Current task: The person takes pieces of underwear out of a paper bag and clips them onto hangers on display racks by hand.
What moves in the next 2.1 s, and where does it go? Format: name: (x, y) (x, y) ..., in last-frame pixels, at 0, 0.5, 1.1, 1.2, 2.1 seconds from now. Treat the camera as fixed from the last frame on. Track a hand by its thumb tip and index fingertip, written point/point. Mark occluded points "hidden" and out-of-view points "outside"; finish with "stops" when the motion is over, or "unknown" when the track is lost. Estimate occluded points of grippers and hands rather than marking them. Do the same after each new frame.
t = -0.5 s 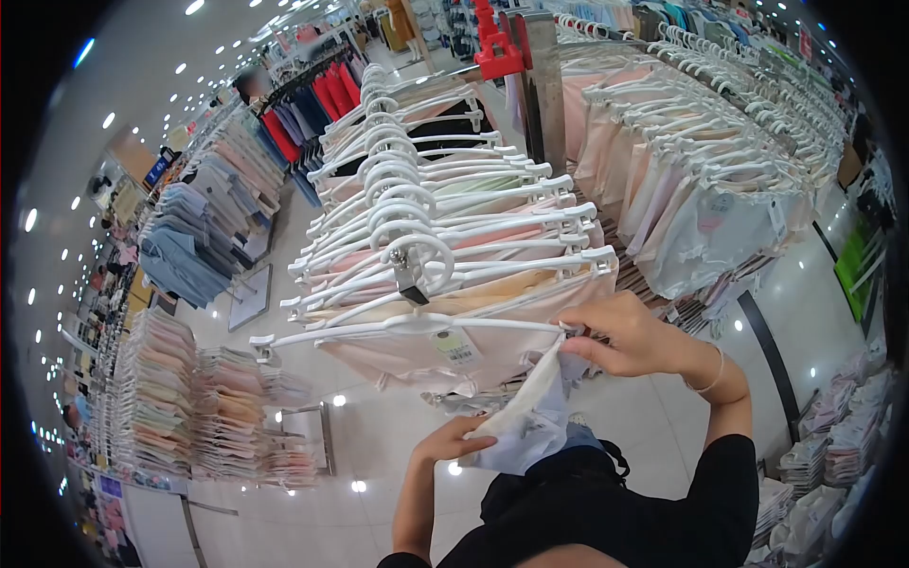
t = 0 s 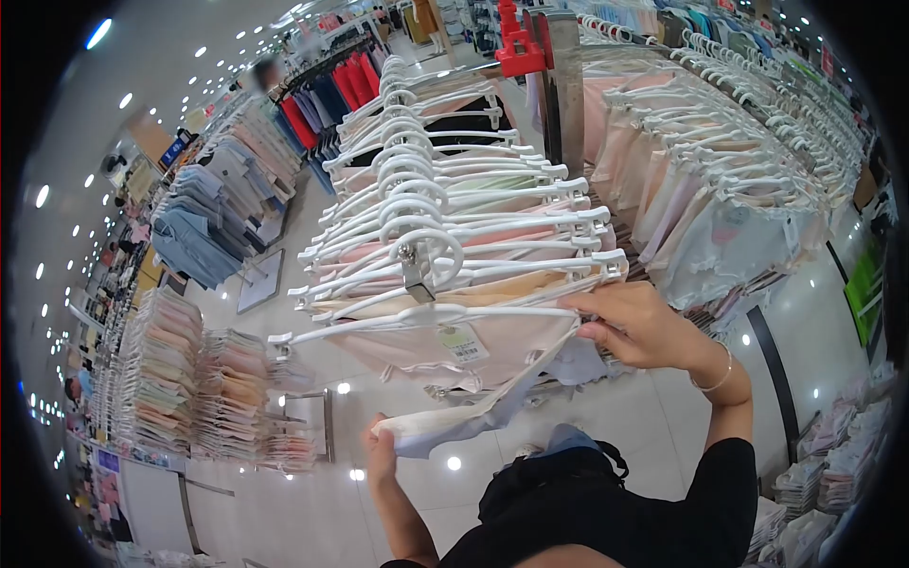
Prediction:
pale lavender underwear with cream waistband: (480, 417) (505, 381) (511, 375) (501, 384) (370, 430)
white plastic clip hanger: (433, 314) (458, 315) (454, 304) (452, 308) (401, 318)
left hand: (391, 426)/(395, 435) (347, 429)/(340, 417) (324, 436)/(333, 418) (316, 436)/(328, 422) (300, 398)/(310, 395)
right hand: (586, 337)/(572, 306) (618, 276)/(615, 247) (607, 265)/(604, 232) (607, 268)/(606, 233) (307, 395)/(310, 359)

